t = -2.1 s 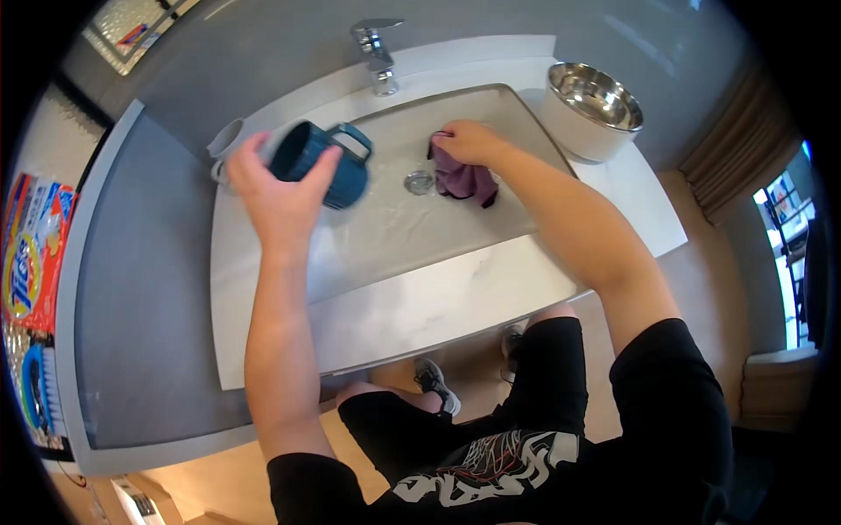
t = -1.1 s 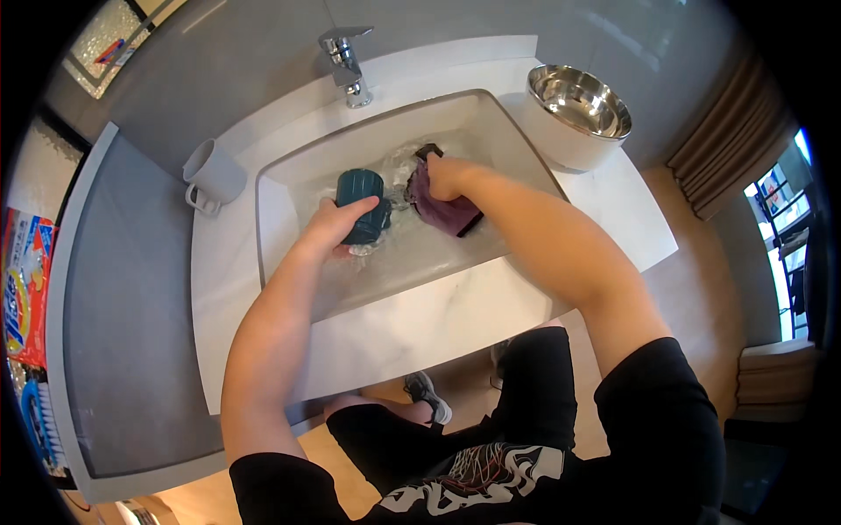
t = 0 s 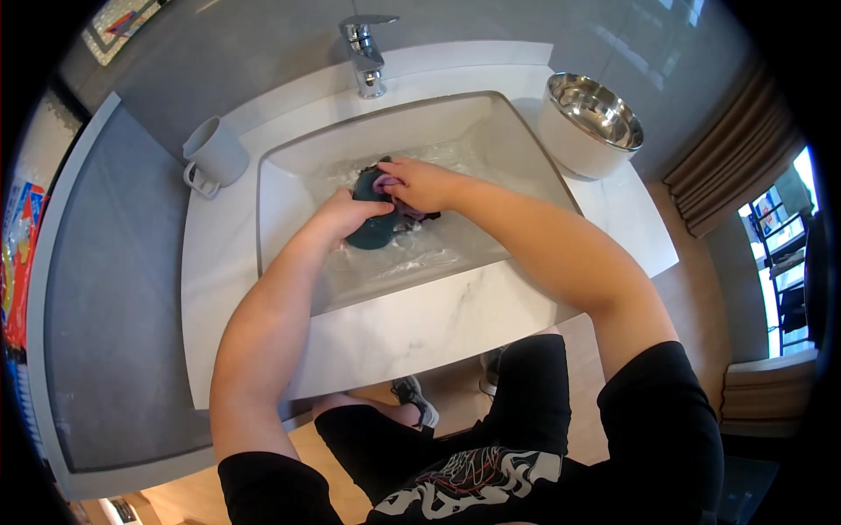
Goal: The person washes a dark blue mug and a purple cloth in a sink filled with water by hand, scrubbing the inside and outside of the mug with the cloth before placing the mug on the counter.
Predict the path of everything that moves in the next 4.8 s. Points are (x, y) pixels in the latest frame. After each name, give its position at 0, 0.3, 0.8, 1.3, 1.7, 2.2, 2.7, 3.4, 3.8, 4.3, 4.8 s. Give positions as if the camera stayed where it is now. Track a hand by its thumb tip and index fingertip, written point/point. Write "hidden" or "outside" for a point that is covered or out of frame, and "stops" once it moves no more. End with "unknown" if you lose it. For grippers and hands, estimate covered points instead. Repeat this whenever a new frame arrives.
dark blue mug: (372, 213) (378, 207) (363, 206) (386, 182) (369, 186) (368, 189) (370, 198) (367, 186) (387, 197) (360, 173) (366, 189)
purple cloth with black trim: (401, 197) (422, 203) (372, 181) (421, 183) (407, 183) (422, 188) (427, 185) (384, 203) (407, 164) (408, 201) (421, 198)
left hand: (388, 202)/(376, 198) (368, 167)/(377, 200) (340, 159)/(362, 168) (380, 158)/(379, 166) (354, 165)/(361, 163) (355, 181)/(339, 182) (371, 188)/(361, 193) (363, 168)/(371, 179) (374, 166)/(385, 183) (341, 155)/(354, 168) (352, 160)/(363, 172)
right hand: (386, 186)/(377, 167) (396, 186)/(397, 190) (366, 189)/(353, 165) (405, 152)/(401, 157) (391, 150)/(385, 157) (403, 159)/(404, 167) (437, 202)/(427, 172) (382, 191)/(373, 174) (403, 140)/(402, 138) (390, 181)/(382, 171) (435, 210)/(413, 186)

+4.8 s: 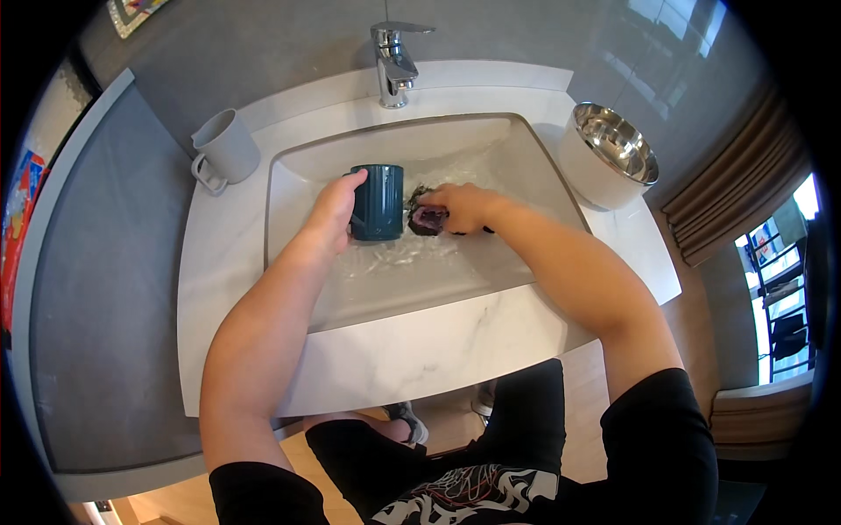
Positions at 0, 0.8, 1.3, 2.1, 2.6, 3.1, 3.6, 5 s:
dark blue mug: (377, 202) (382, 184) (365, 161) (370, 166) (386, 186) (385, 189) (381, 193) (401, 202)
purple cloth with black trim: (430, 215) (418, 166) (422, 166) (420, 164) (423, 196) (426, 236) (442, 181) (414, 156)
left hand: (366, 171)/(376, 184) (369, 165)/(375, 164) (381, 185)/(333, 155) (340, 151)/(360, 172) (358, 159)/(373, 184) (354, 149)/(366, 168) (376, 170)/(339, 175) (384, 221)/(390, 175)
right hand: (444, 228)/(423, 202) (414, 159)/(413, 133) (425, 129)/(417, 132) (408, 162)/(398, 146) (402, 189)/(395, 186) (398, 215)/(369, 203) (448, 185)/(443, 178) (403, 175)/(418, 161)

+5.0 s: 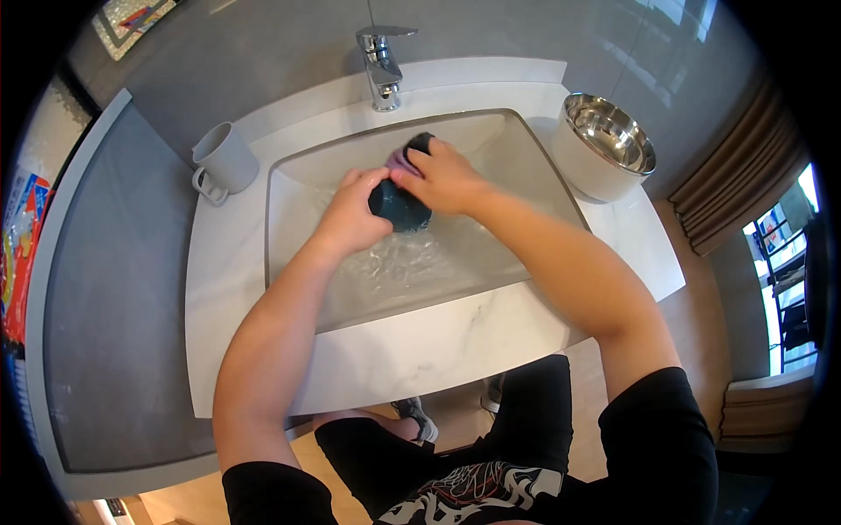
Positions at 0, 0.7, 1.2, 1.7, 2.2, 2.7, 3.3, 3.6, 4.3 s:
dark blue mug: (399, 203) (367, 175) (362, 179) (360, 176) (370, 207) (370, 221) (363, 205) (390, 199) (379, 188)
purple cloth with black trim: (410, 157) (415, 165) (410, 179) (419, 166) (437, 184) (450, 225) (409, 223) (428, 180) (432, 199)
left hand: (384, 223)/(387, 177) (380, 171)/(362, 154) (361, 157)/(352, 146) (325, 140)/(365, 150) (371, 168)/(357, 195) (378, 184)/(357, 209) (351, 174)/(368, 186) (370, 158)/(395, 178) (361, 163)/(377, 170)
right hand: (399, 176)/(415, 161) (405, 137)/(402, 150) (390, 158)/(389, 170) (409, 137)/(398, 132) (438, 198)/(442, 187) (442, 236)/(440, 226) (394, 199)/(382, 187) (423, 152)/(422, 145) (441, 218)/(428, 202)

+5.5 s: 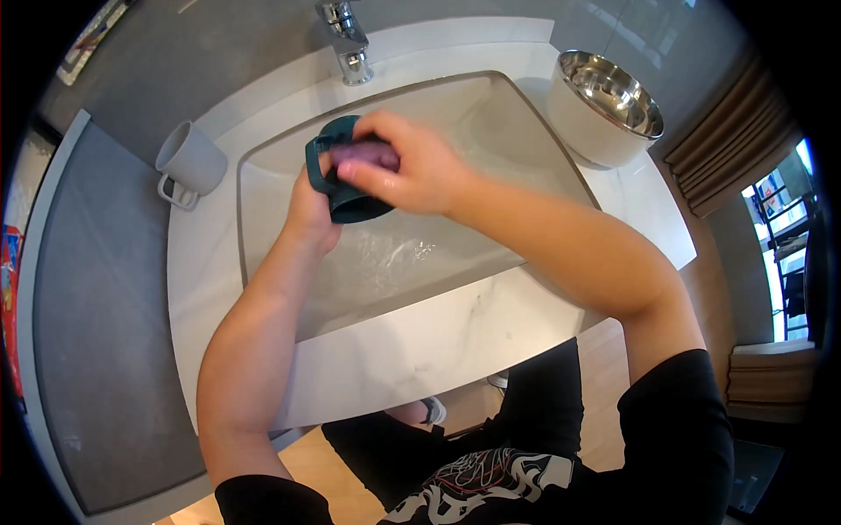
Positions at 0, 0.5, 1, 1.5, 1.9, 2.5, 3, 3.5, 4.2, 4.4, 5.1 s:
dark blue mug: (350, 171) (352, 155) (347, 142) (344, 141) (335, 143) (356, 156) (347, 184) (362, 181) stops
purple cloth with black trim: (367, 156) (386, 152) (406, 163) (396, 157) (393, 159) (420, 173) (445, 176) (415, 154) (415, 154) (432, 143) (448, 148)
left hand: (336, 145)/(357, 146) (327, 139)/(344, 122) (350, 142)/(300, 105) (346, 135)/(308, 107) (326, 134)/(301, 121) (348, 143)/(325, 128) (352, 164)/(310, 158) (352, 172)/(315, 142) outside outside/(120, 522) unknown
right hand: (358, 159)/(361, 136) (363, 126)/(372, 109) (365, 123)/(369, 134) (380, 109)/(372, 111) (371, 136)/(370, 116) (379, 179)/(375, 156) (403, 193)/(428, 173) (404, 165)/(415, 135) (400, 174)/(402, 144) (428, 146)/(438, 129) (447, 137)/(462, 135)

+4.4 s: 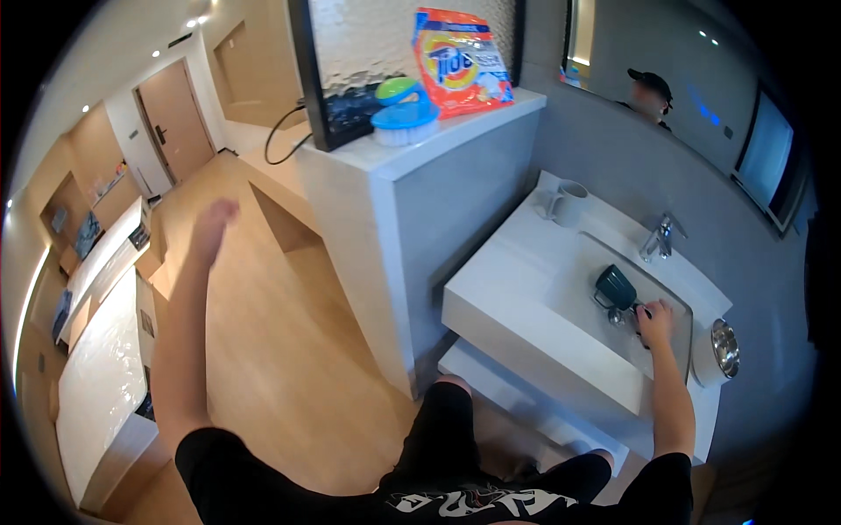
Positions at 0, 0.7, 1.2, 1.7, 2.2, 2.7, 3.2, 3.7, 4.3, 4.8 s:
purple cloth with black trim: (640, 312) (640, 323) (640, 326) (641, 329) (636, 318) stops
left hand: (228, 207)/(237, 210) (274, 51)/(302, 84) (294, 51)/(333, 68) (199, 108)/(243, 108) (312, 303)/(292, 289) (376, 320)/(330, 302) (241, 96)/(270, 104) (304, 45)/(335, 67) (304, 51)/(336, 89) (244, 72)/(272, 105)
right hand: (640, 311)/(647, 309) (646, 316)/(649, 323) (645, 315)/(643, 325) (645, 323)/(650, 329) (627, 340)/(640, 320) (630, 341)/(646, 323) (651, 341)/(664, 323) (654, 342)/(669, 327) (650, 340)/(667, 322) (652, 332)/(665, 316)

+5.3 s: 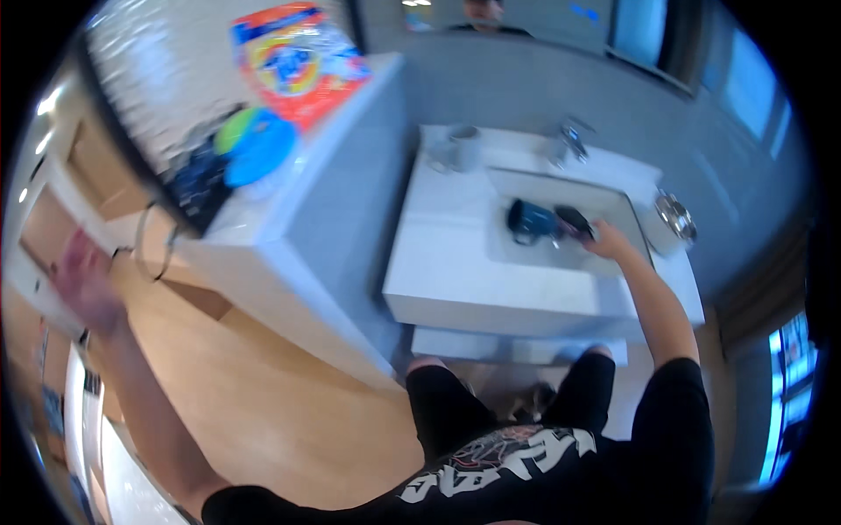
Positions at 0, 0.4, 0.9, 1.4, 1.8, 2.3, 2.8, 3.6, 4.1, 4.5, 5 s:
dark blue mug: (531, 219) (531, 219) (522, 222) (548, 218) (541, 218) (536, 213) (544, 207) (539, 213) (540, 218) (551, 232) (553, 237)
purple cloth with black trim: (573, 224) (569, 225) (565, 247) (537, 214) (571, 235) (545, 216) (558, 227) (563, 229) (568, 237) (546, 209) (537, 215)
left hand: (58, 275)/(75, 234) (442, 338)/(426, 306) (518, 216)/(506, 216) (530, 178)/(550, 198) (536, 202)/(533, 204) (522, 179)/(534, 200) (520, 175)/(522, 192) (535, 202)/(530, 202) (536, 205)/(531, 209) (550, 223)/(549, 223) (549, 238)/(553, 228)
right hand: (582, 248)/(593, 223) (575, 249)/(574, 222) (568, 243)/(565, 242) (553, 226)/(545, 209) (576, 243)/(572, 224) (556, 224)/(556, 210) (566, 218)/(570, 212) (574, 232)/(570, 222) (568, 229)/(569, 225) (566, 216)/(553, 205) (560, 220)/(546, 203)

